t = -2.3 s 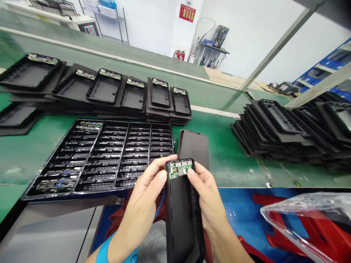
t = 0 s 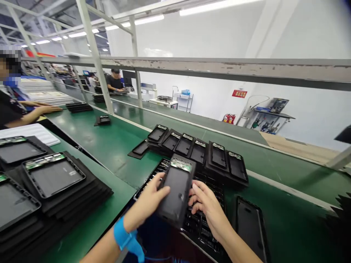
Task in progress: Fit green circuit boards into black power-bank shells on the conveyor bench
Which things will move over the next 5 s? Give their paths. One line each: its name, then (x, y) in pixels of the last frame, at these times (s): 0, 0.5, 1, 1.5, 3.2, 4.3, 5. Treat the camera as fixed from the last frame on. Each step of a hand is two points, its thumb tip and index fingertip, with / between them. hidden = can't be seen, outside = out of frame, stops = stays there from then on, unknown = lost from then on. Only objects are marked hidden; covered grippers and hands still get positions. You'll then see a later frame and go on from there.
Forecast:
black shell with circuit board: (175, 189) (132, 144) (139, 142) (143, 143) (140, 146) hidden hidden
dark grey foam sheet: (178, 194) (134, 147) (140, 145) (143, 146) (140, 150) hidden hidden
black power-bank shell with foam sheet: (250, 228) (250, 228) (250, 228) (250, 228) (250, 228) (250, 228) (257, 223)
green circuit board: hidden hidden hidden hidden hidden (258, 258) (275, 231)
left hand: (170, 183)/(169, 174) (132, 138)/(130, 139) (140, 137)/(139, 138) (142, 137)/(139, 135) (198, 231)/(200, 214) (230, 246)/(251, 251) (248, 214)/(238, 203)
right hand: (191, 186)/(189, 183) (203, 216)/(200, 209) (257, 150)/(266, 151) (205, 211)/(203, 211) unknown

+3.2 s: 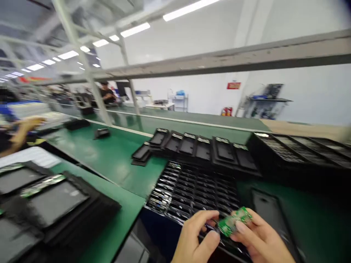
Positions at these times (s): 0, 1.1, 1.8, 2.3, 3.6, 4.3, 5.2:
black power-bank shell with foam sheet: (271, 217) (271, 217) (271, 216) (264, 219) (261, 257) stops
green circuit board: hidden (286, 251) (297, 218) (276, 200) (254, 208) stops
left hand: (217, 231)/(215, 213) (254, 242)/(277, 244) (265, 204)/(253, 194) (261, 207)/(257, 201) (257, 233)/(245, 219) (254, 234)/(243, 217) (256, 233)/(246, 219)

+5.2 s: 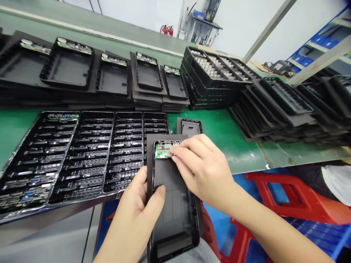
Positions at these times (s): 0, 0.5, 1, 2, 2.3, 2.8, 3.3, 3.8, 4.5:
black power-bank shell with foam sheet: (174, 199) (176, 200) (175, 202) (177, 204) (178, 205) (177, 206) (173, 211) (168, 214) (170, 209)
green circuit board: (169, 150) (171, 151) (170, 153) (173, 155) (175, 155) (177, 155) (176, 156) (175, 165) (168, 164)
left hand: (171, 182)/(164, 165) (172, 184)/(167, 160) (170, 183)/(168, 163) (173, 190)/(169, 166) (175, 191)/(171, 166) (174, 188)/(169, 167) (170, 187)/(161, 158) (172, 168)/(175, 154) (164, 169)/(161, 155)
right hand: (177, 155)/(171, 154) (176, 155)/(170, 152) (177, 158)/(170, 156) (182, 155)/(178, 166) (185, 157)/(179, 168) (175, 160)/(180, 149) (172, 163)/(175, 149) (176, 170)/(177, 162) (186, 166)/(186, 154)

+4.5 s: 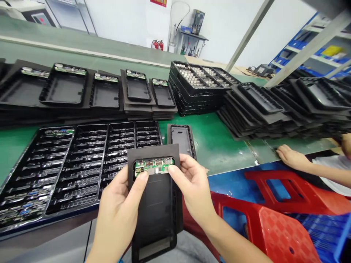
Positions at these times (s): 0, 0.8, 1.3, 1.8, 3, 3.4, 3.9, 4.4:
black power-bank shell with foam sheet: (155, 206) (156, 208) (159, 208) (158, 207) (170, 224) (165, 232) (163, 232) (155, 224)
green circuit board: (154, 167) (152, 176) (152, 174) (151, 183) (164, 172) (161, 180) (159, 182) (150, 175)
left hand: (149, 171)/(149, 160) (147, 180)/(142, 165) (145, 180)/(139, 164) (146, 188)/(136, 168) (143, 184)/(146, 168) (142, 185)/(140, 170) (140, 189)/(138, 175) unknown
right hand: (169, 167)/(169, 157) (164, 169)/(163, 167) (167, 168)/(164, 167) (163, 168)/(163, 171) (171, 170)/(168, 163) (168, 175)/(166, 166) (168, 177)/(166, 169) (162, 172)/(163, 165)

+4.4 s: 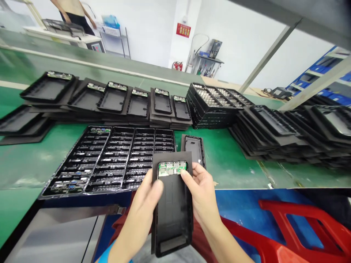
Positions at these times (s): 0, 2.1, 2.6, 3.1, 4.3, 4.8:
black power-bank shell with foam sheet: (173, 207) hidden outside (2, 120) stops
green circuit board: (172, 169) hidden (12, 107) (17, 104) stops

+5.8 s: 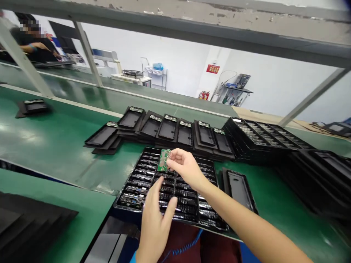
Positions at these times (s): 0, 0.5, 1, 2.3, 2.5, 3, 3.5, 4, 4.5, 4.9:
black power-bank shell with foam sheet: (240, 191) (240, 191) (240, 191) (252, 227) (256, 239) (255, 248) (254, 251) (254, 247) (255, 251) (255, 252)
green circuit board: (164, 161) (265, 227) (268, 219) (257, 189) (256, 193) (253, 198) (249, 197) (249, 196) (252, 198) (252, 199)
left hand: (172, 198)/(165, 179) (231, 218)/(244, 215) (247, 215)/(262, 215) (255, 201)/(244, 190) (258, 213)/(244, 197) (256, 220)/(240, 200) (254, 223)/(238, 201) (255, 222)/(240, 201) (255, 225)/(240, 201) (256, 225)/(241, 202)
right hand: (165, 160)/(165, 160) (274, 237)/(272, 215) (278, 224)/(271, 221) (266, 196)/(260, 191) (266, 199)/(259, 196) (265, 207)/(256, 204) (260, 203)/(257, 206) (258, 202)/(257, 205) (265, 209)/(256, 215) (267, 207)/(255, 211)

